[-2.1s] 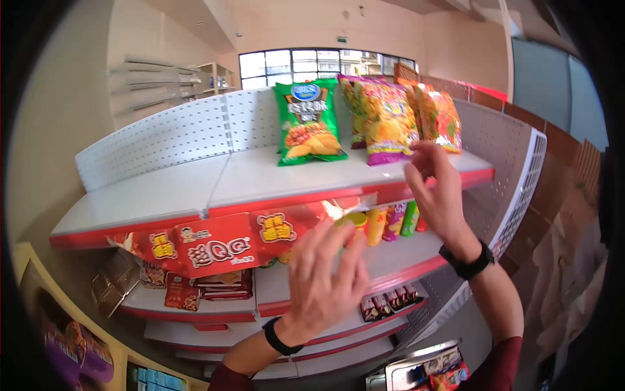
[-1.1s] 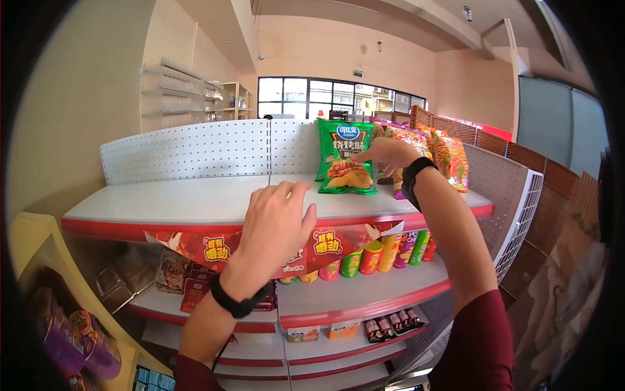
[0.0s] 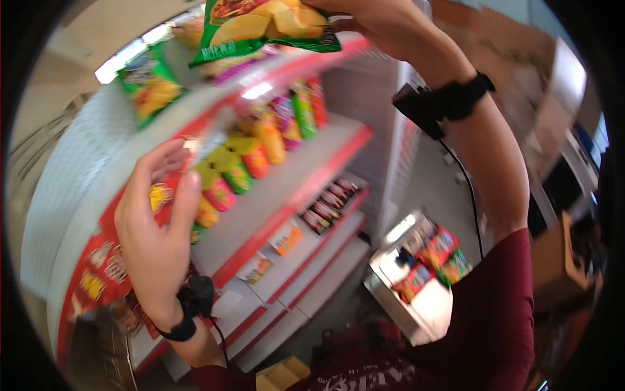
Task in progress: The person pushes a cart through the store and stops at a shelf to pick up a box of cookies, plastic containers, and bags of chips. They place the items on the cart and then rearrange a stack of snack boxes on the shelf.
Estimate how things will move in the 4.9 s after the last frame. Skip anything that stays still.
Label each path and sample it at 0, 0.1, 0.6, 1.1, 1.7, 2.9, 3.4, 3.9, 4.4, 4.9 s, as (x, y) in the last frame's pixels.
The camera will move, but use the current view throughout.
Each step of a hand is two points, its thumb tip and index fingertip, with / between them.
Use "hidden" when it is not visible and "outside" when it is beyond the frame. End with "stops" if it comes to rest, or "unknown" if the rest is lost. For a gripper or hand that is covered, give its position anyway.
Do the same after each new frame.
green chip bag: (266, 23) (372, 92) (443, 292) (431, 298) (434, 291) (437, 288) (432, 291) (425, 297) (425, 296) (421, 290)
red chip bag: (413, 282) (413, 282) (413, 282) (419, 275) (419, 273) (405, 276) (407, 274) (402, 274) (399, 272) (399, 270)
left hand: (200, 180)/(183, 152) (321, 213)/(309, 180) (406, 294)/(403, 280) (410, 296)/(418, 276) (402, 288)/(413, 268) (385, 291)/(383, 280) (393, 286)/(403, 266) (390, 282)/(409, 272) (393, 271)/(410, 269) (390, 267)/(407, 265)
right hand: outside (412, 83)/(407, 84) (446, 301)/(448, 306) (431, 309)/(433, 311) (434, 296)/(450, 291) (404, 283)/(407, 269) (421, 288)/(433, 270) (418, 299)/(433, 279) (422, 294)/(442, 284) (432, 286)/(447, 284)

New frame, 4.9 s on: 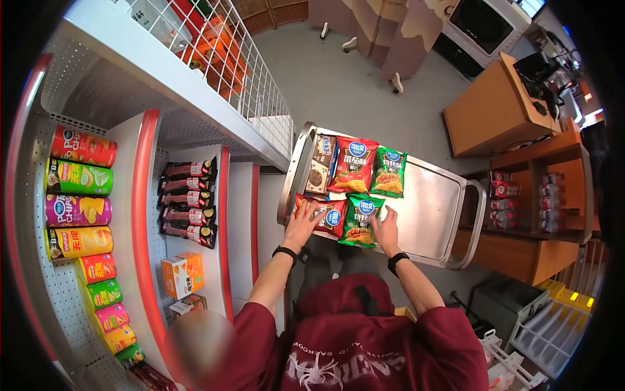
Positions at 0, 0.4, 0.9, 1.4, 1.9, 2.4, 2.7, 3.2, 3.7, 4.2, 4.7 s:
green chip bag: hidden hidden hidden hidden hidden hidden hidden hidden hidden (357, 224) (330, 216)
left hand: (308, 224)/(326, 210) (328, 238)/(347, 221) (344, 240)/(359, 226) (287, 253)/(286, 233) unknown
right hand: (371, 217)/(388, 204) (384, 184)/(402, 171) (383, 186)/(403, 174) (322, 185)/(325, 157) unknown

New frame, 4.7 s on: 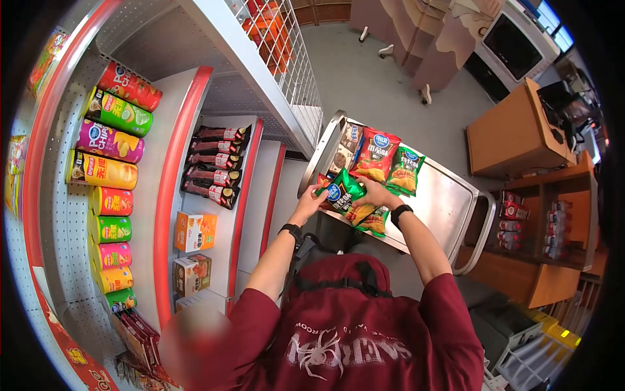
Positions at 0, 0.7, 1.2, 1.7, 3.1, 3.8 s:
left hand: (331, 195)/(324, 184) (326, 193)/(321, 191) (327, 190)/(328, 193) (325, 197)/(324, 201) (163, 256)/(156, 259) (214, 223)/(198, 159)
right hand: (353, 207)/(357, 182) (358, 205)/(373, 177) (360, 195)/(381, 177) (363, 201)/(379, 184) unknown

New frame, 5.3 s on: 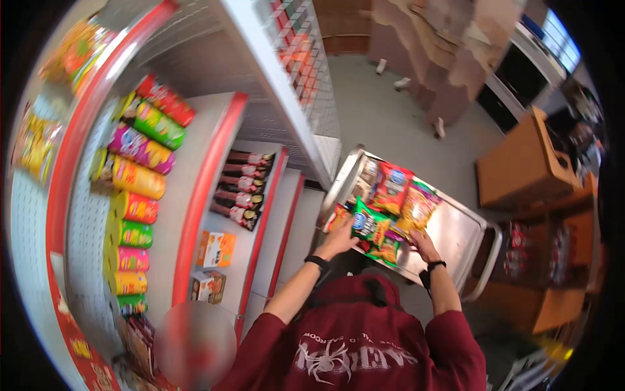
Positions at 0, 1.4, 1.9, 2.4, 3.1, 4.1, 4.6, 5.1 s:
purple and yellow snack bag: (415, 211) (413, 215) (410, 216) (408, 223) stops
purple and yellow snack bag: (37, 145) (37, 145) (37, 145) (37, 145) (37, 145) (36, 144) hidden (408, 229)
left hand: (356, 239)/(353, 216) (350, 241)/(352, 221) (350, 242)/(351, 219) (348, 243)/(348, 221) (120, 281)/(94, 270) (58, 299)/(48, 303) (88, 326)/(35, 290) (383, 261)/(382, 232)
right hand: (411, 231)/(411, 229) (411, 237)/(415, 234) (408, 234)/(411, 233) (417, 235)/(424, 234) (125, 96)/(108, 72) (21, 160)/(27, 134) unknown

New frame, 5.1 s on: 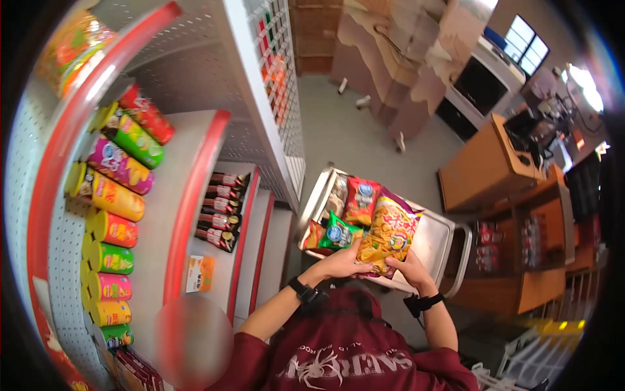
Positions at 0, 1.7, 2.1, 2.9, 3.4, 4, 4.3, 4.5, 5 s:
purple and yellow snack bag: (389, 235) (403, 255) stops
orange snack bag: (76, 49) (76, 49) (76, 49) (74, 45) (154, 20) (381, 209) (368, 211) stops
left hand: (370, 265)/(364, 240) (325, 253)/(320, 238) (185, 250)/(169, 241) (177, 261)/(161, 257) (184, 268)/(164, 255) (338, 247)/(334, 227) (337, 250)/(334, 230) (334, 252)/(333, 232) (335, 254)/(336, 234)
right hand: (386, 259)/(389, 240) (411, 277)/(413, 277) (334, 184)/(334, 174) unknown

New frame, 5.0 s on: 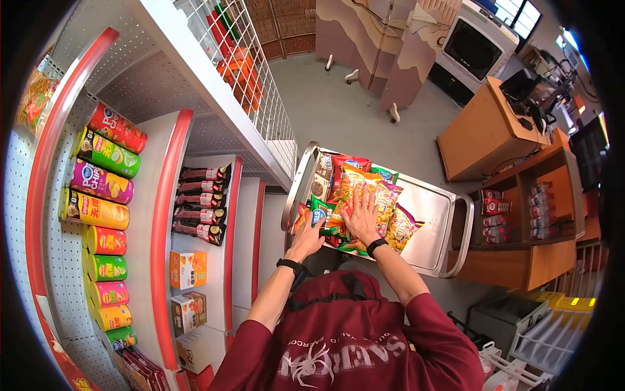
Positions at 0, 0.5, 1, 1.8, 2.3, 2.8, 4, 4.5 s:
orange snack bag: (36, 100) (36, 100) (36, 100) (43, 94) hidden (257, 176) (404, 223) (402, 222)
left hand: (322, 239)/(322, 217) (213, 220)/(197, 195) unknown
right hand: (343, 211)/(357, 189) (292, 148)/(297, 111) unknown

